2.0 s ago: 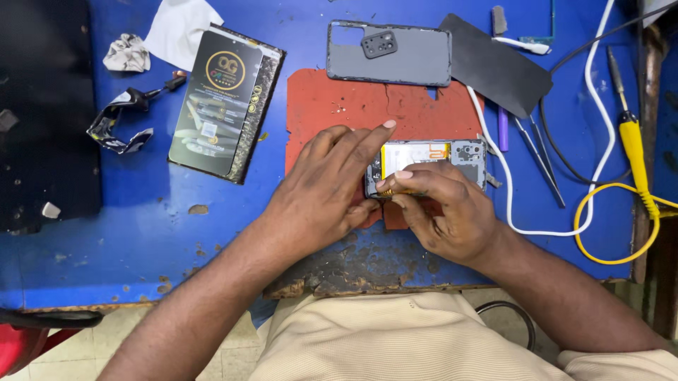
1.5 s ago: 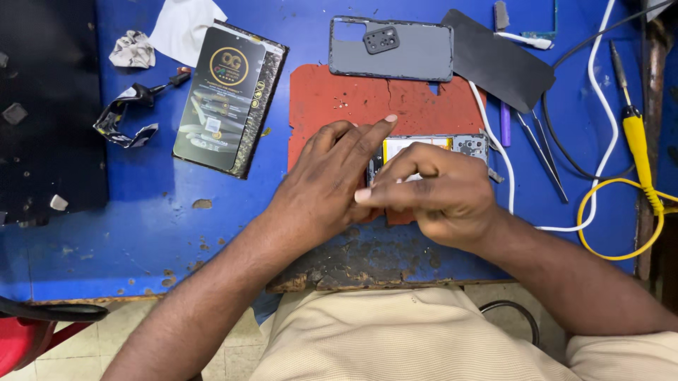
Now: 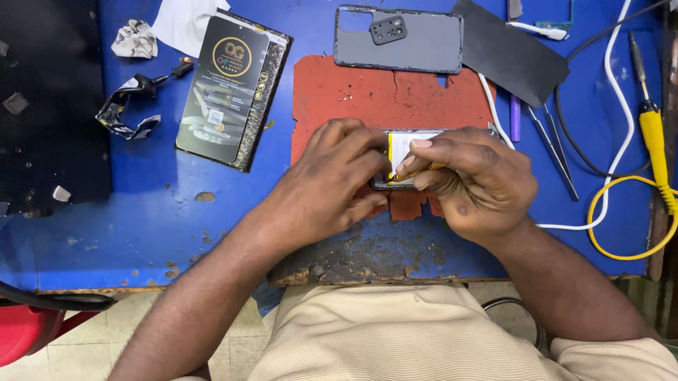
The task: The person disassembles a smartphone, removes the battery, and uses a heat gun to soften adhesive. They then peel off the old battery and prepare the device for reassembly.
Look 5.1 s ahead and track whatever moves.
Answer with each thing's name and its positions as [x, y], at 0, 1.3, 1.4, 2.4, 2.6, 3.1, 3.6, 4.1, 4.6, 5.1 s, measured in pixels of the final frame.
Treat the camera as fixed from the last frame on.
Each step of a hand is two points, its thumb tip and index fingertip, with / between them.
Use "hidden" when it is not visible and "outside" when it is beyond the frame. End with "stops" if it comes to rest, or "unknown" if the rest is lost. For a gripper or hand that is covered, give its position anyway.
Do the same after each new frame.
opened smartphone with exposed battery: [434, 159] [429, 156] [428, 155] [430, 157] [430, 155] [428, 155] [427, 152] [444, 115] [437, 102] [437, 102]
left hand: [377, 208]/[385, 163] [372, 191]/[383, 123] [376, 199]/[383, 124] [366, 193]/[381, 123] [366, 197]/[380, 132] [364, 195]/[384, 128] [368, 194]/[385, 120] [382, 144]/[394, 117] [369, 82]/[379, 71] [385, 125]/[394, 113]
right hand: [414, 174]/[422, 147] [409, 194]/[365, 175] [393, 199]/[367, 187] [417, 178]/[380, 167] [422, 177]/[393, 163] [415, 173]/[390, 157] [401, 201]/[370, 187] [444, 131]/[419, 110] [444, 105]/[419, 87] [443, 93]/[418, 84]

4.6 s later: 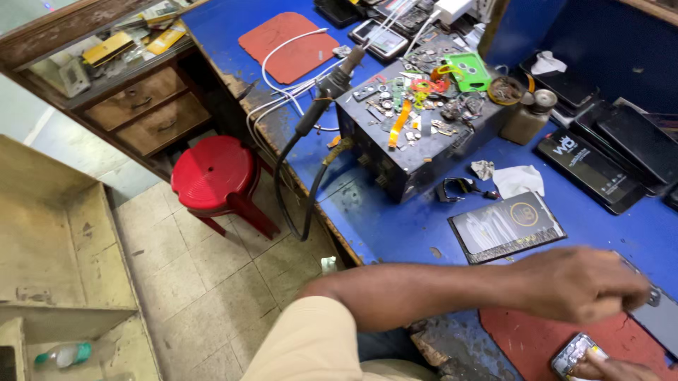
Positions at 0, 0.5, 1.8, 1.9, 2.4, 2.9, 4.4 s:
opened smartphone with exposed battery: [591, 369] [591, 369] outside outside outside outside outside
left hand: [623, 306]/[637, 307] [604, 336]/[623, 336] [560, 314]/[577, 315] [554, 317]/[570, 315] [566, 324]/[575, 323] [559, 327]/[565, 325] [537, 355]/[578, 328]
right hand: outside/[584, 349] [603, 374]/[586, 346] outside/[597, 366] outside/[593, 362] outside/[597, 351] outside/[596, 352] [586, 354]/[590, 329]

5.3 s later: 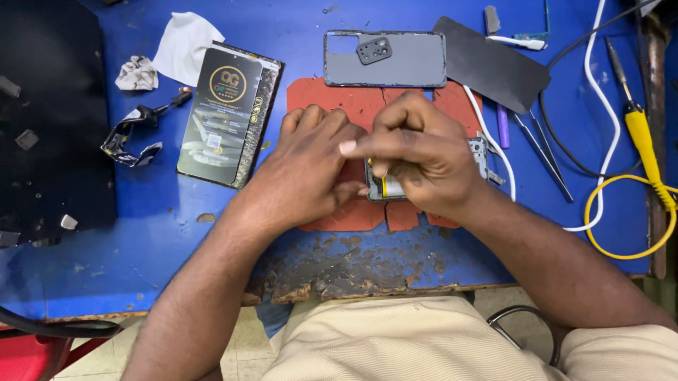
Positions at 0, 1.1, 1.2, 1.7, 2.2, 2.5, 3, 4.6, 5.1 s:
opened smartphone with exposed battery: [426, 169] [424, 169] [424, 168] [426, 169] [428, 168] [424, 168] [422, 169] [417, 152] [414, 149]
left hand: [360, 197]/[362, 143] [356, 196]/[359, 142] [356, 195]/[360, 144] [359, 196]/[360, 141] [359, 193]/[363, 140] [357, 194]/[360, 140] [353, 182]/[352, 136] [388, 166]/[385, 116] [387, 161]/[385, 117]
right hand: [387, 162]/[352, 149] [382, 165]/[351, 150] [394, 163]/[349, 153] [391, 159]/[352, 148] [403, 163]/[356, 142] [394, 156]/[354, 143] [400, 154]/[364, 135] unknown

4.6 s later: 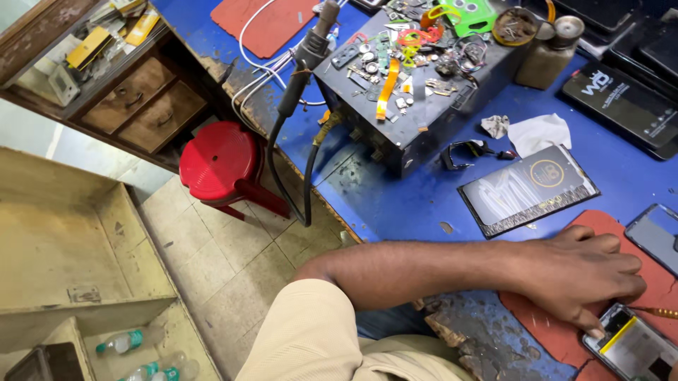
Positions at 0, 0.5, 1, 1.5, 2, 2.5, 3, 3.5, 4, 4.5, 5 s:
gold precision screwdriver: hidden hidden [662, 307] [662, 303] [662, 299] [676, 308] [668, 291] [639, 287] [653, 297] [625, 295] [626, 304]
opened smartphone with exposed battery: [634, 350] [634, 346] [639, 340] [644, 344] [652, 344] [646, 348] [635, 332] [635, 339] [636, 345] [626, 349] [609, 356]
left hand: [588, 332]/[628, 299] [593, 329]/[628, 299] [605, 331]/[636, 305] [607, 330]/[637, 299] [611, 340]/[642, 302] [594, 361]/[646, 302] [606, 322]/[627, 293] [602, 313]/[639, 292] [608, 317]/[636, 297] [596, 315]/[618, 296] [579, 301]/[589, 292]

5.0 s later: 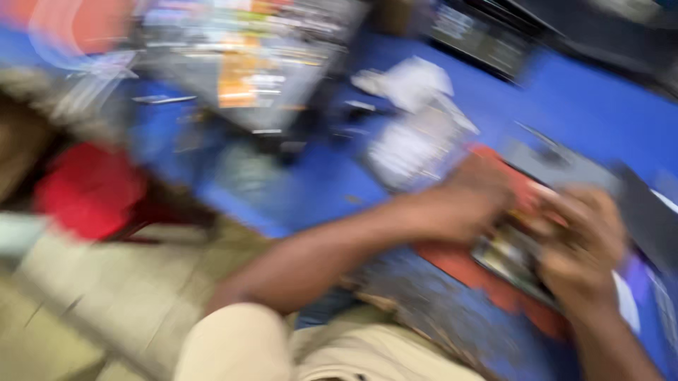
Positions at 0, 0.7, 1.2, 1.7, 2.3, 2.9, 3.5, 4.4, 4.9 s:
gold precision screwdriver: [522, 217] [523, 232] [526, 234] [527, 231] [528, 229] [539, 233] [551, 238] hidden hidden
opened smartphone with exposed battery: [519, 265] [537, 278] [537, 278] [541, 280] [539, 277] stops
left hand: [488, 225]/[495, 214] [490, 219]/[502, 212] [487, 218]/[502, 210] [491, 217]/[502, 214] [491, 217]/[497, 211] [496, 231]/[505, 218] [505, 232]/[508, 220] [498, 233]/[501, 221] [504, 228]/[499, 219]
right hand: [554, 221]/[542, 198] [532, 234]/[533, 212] [536, 241]/[535, 212] [537, 240]/[537, 209] [546, 237]/[547, 206] [565, 240]/[570, 205] [557, 247]/[566, 213] [513, 276]/[529, 256] [513, 274]/[534, 261]

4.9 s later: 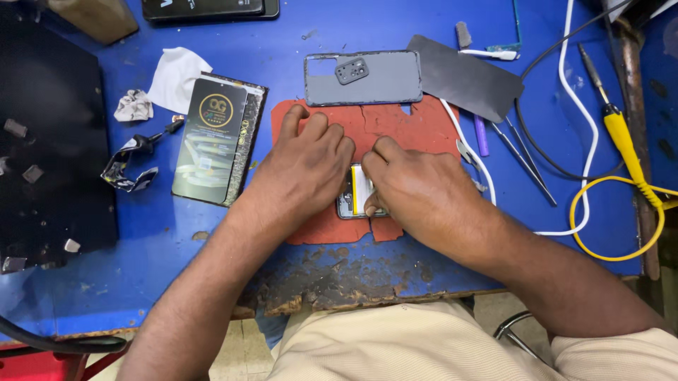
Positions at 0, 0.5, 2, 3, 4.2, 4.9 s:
left hand: [341, 163]/[333, 156] [340, 163]/[335, 156] [303, 135]/[298, 124] [333, 196]/[334, 184] [335, 196]/[339, 185] [309, 132]/[305, 118]

